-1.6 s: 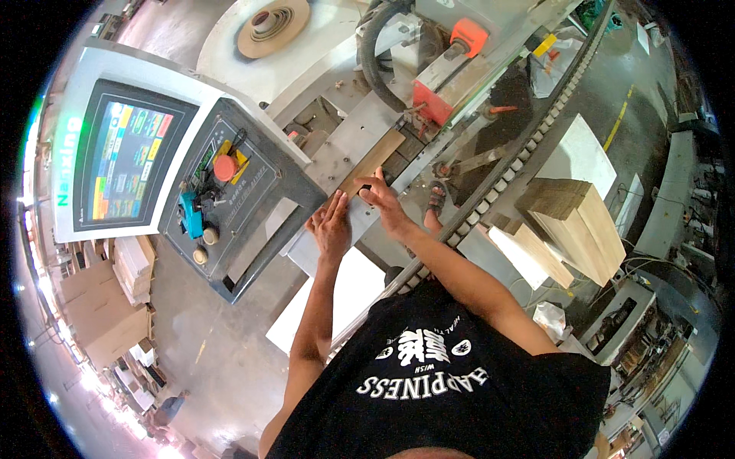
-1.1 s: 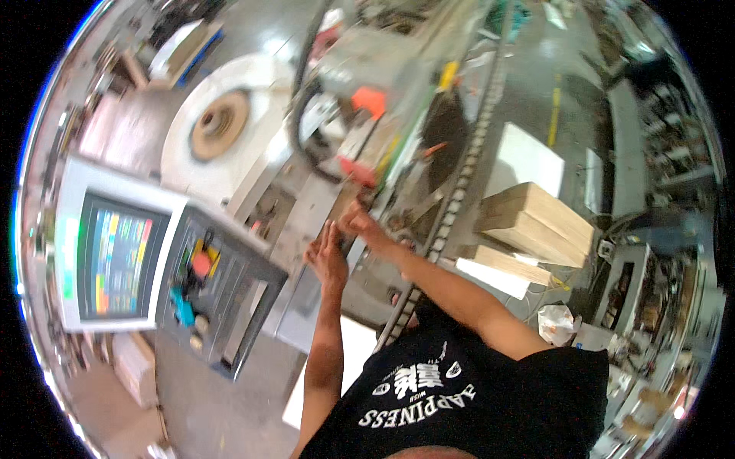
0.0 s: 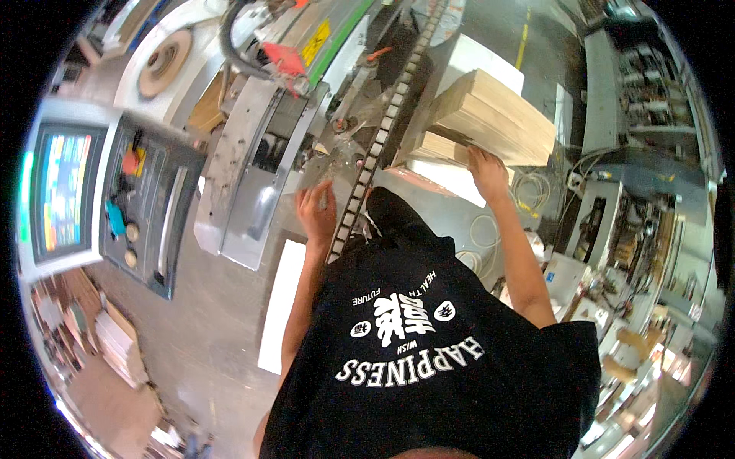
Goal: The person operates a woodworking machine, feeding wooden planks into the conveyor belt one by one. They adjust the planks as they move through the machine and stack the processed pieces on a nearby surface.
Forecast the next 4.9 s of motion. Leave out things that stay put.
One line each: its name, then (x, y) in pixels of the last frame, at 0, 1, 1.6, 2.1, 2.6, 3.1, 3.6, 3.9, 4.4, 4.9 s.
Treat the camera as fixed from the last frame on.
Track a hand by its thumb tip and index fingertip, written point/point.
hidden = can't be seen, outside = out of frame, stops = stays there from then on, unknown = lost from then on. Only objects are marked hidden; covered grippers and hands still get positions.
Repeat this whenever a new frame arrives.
narrow wooden plank: (457, 151) (269, 159) (265, 142) (282, 121) hidden hidden hidden hidden hidden hidden
narrow wooden plank: hidden (461, 160) (461, 160) (461, 160) (461, 160) (453, 159) (353, 150) (266, 175) (253, 170) (268, 131)
left hand: (328, 189)/(329, 182) (274, 177)/(257, 169) (257, 193)/(251, 180) (273, 158)/(271, 134) (268, 136)/(267, 132) (319, 143)/(315, 136) (346, 170)/(330, 148) (269, 205)/(250, 200) (247, 217)/(238, 209) (259, 185)/(254, 171)
right hand: (471, 168)/(472, 147) (285, 163)/(286, 155) (265, 171)/(259, 153) (278, 128)/(276, 116) (385, 161)/(374, 136) (468, 178)/(471, 156) (376, 149)/(366, 123) (313, 168)/(307, 151) (258, 188)/(255, 169) (266, 150)/(265, 134)

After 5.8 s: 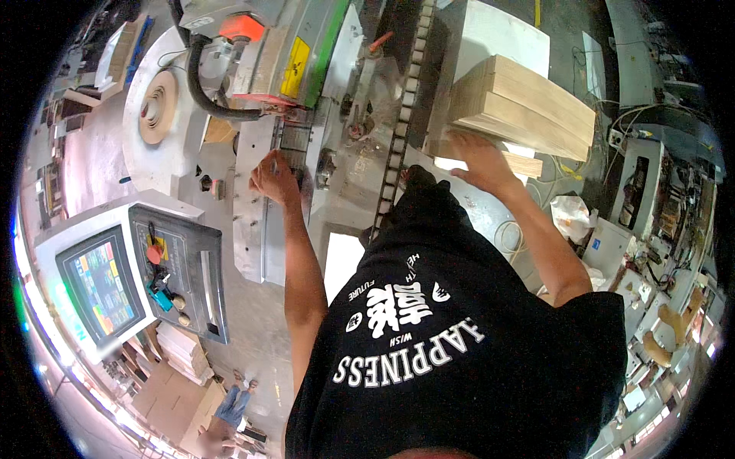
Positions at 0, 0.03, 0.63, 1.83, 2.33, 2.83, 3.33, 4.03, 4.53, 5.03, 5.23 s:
narrow wooden plank: (494, 158) (494, 158) (406, 154) (285, 164) (289, 133) hidden hidden hidden hidden hidden hidden
narrow wooden plank: hidden hidden (494, 159) (494, 159) (494, 159) (494, 159) (488, 156) (319, 178) (276, 176) (275, 163) (276, 157)
left hand: (279, 152)/(275, 152) (282, 154)/(278, 154) (395, 176)/(378, 150) (288, 219)/(278, 206) (298, 170)/(287, 152) (296, 175)/(293, 173) (333, 177)/(328, 172) (321, 211)/(300, 206) (286, 202)/(267, 205) (287, 215)/(281, 202) (291, 204)/(282, 187)
right hand: (455, 172)/(448, 135) (464, 172)/(458, 136) (416, 162)/(400, 137) (289, 202)/(282, 179) (301, 186)/(292, 172) (444, 170)/(433, 144) (485, 165)/(482, 144) (381, 169)/(364, 142) (293, 197)/(288, 178) (288, 201)/(279, 180) (288, 185)/(279, 163)

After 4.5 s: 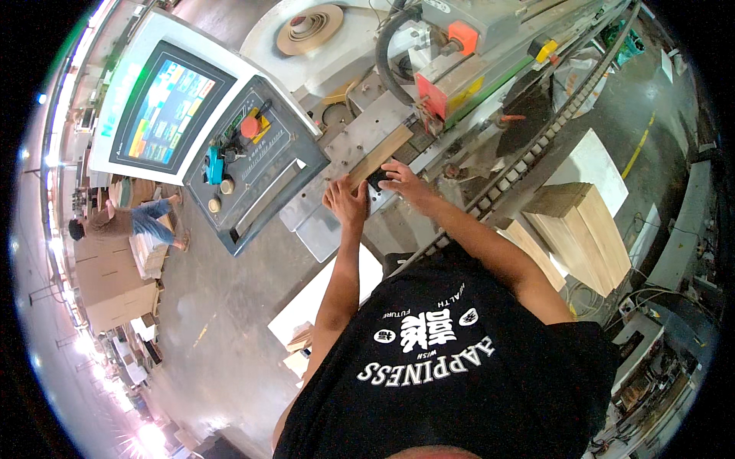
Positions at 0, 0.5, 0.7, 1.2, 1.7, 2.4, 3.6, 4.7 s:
narrow wooden plank: (378, 157) (386, 147) (391, 143) (406, 132) hidden hidden hidden hidden
left hand: (362, 184)/(346, 174) (357, 194)/(360, 181) (367, 188)/(371, 170) (401, 153)/(402, 139) (373, 212)/(371, 207) (357, 293)/(354, 290) (370, 292)/(370, 285) (432, 259)/(433, 253)
right hand: (381, 183)/(382, 167) (375, 183)/(375, 162) (386, 171)/(387, 150) (381, 236)/(369, 218) (486, 419)/(474, 430) (396, 450)/(387, 450) outside (528, 264)/(536, 241)

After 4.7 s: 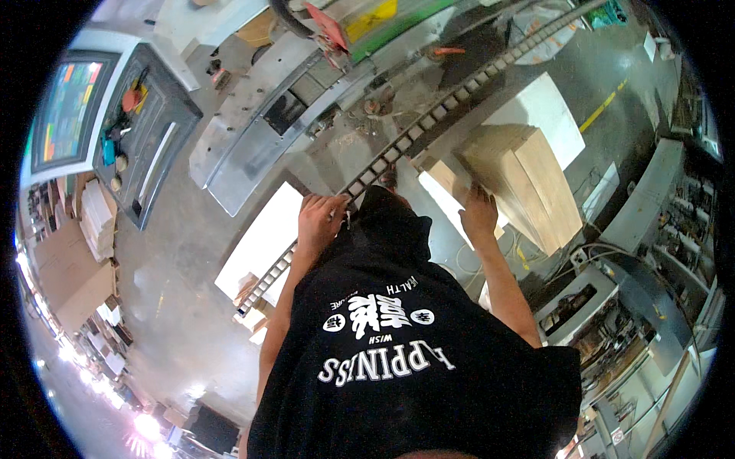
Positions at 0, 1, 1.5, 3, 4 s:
narrow wooden plank: (457, 187) (288, 107) (286, 97) hidden hidden
narrow wooden plank: hidden (458, 198) (458, 198) (469, 198) (283, 113)
left hand: (343, 205)/(344, 198) (274, 133)/(259, 121) (259, 147)/(260, 131) (294, 162)/(292, 154) (276, 142)/(259, 131)
right hand: (460, 209)/(470, 184) (298, 123)/(301, 111) (270, 114)/(274, 101) (459, 201)/(468, 180) (315, 134)/(323, 117)

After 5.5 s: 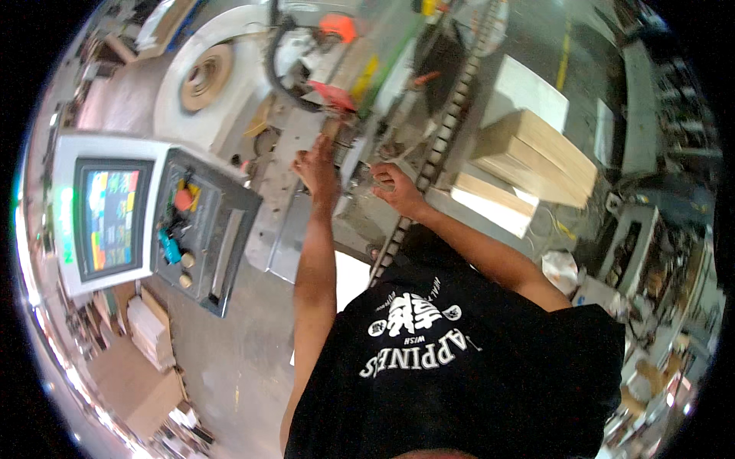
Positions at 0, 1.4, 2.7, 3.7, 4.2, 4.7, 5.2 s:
narrow wooden plank: (491, 193) (324, 184) (331, 139) hidden hidden hidden hidden
narrow wooden plank: hidden (479, 204) hidden hidden (397, 192) (306, 196) (299, 195)
left hand: (323, 153)/(323, 140) (324, 218)/(307, 208) (330, 170)/(326, 146) (335, 230)/(328, 223) (396, 195)/(394, 186) (313, 218)/(297, 215) (298, 239)/(292, 227)
right hand: (371, 190)/(372, 169) (353, 185)/(347, 164) (360, 128)/(345, 128) (489, 191)/(493, 166) (415, 190)/(400, 166) (340, 195)/(339, 183) (305, 206)/(303, 190)

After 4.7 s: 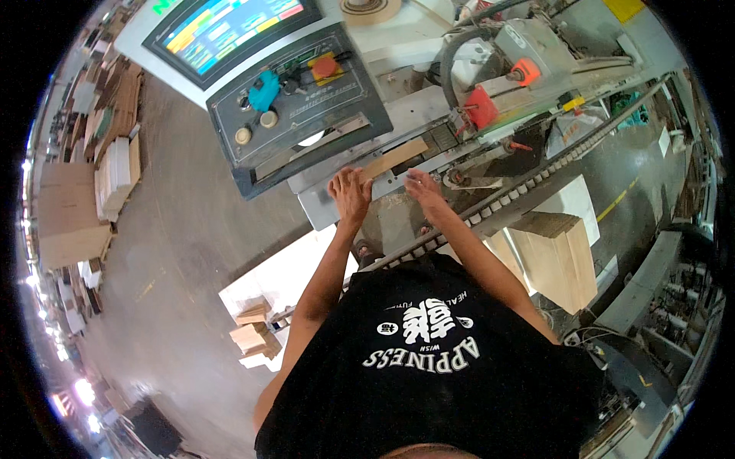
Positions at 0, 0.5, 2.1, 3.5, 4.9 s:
narrow wooden plank: (509, 262) (509, 262) (505, 258) (400, 145) (436, 129)
left hand: (370, 182)/(360, 169) (341, 189)/(346, 176) (360, 197)/(360, 195) (374, 171)/(368, 160) (414, 143)/(421, 133)
right hand: (411, 180)/(410, 171) (382, 167)/(381, 154) (494, 269)/(509, 250) (400, 159)/(397, 155) (420, 181)/(423, 177)

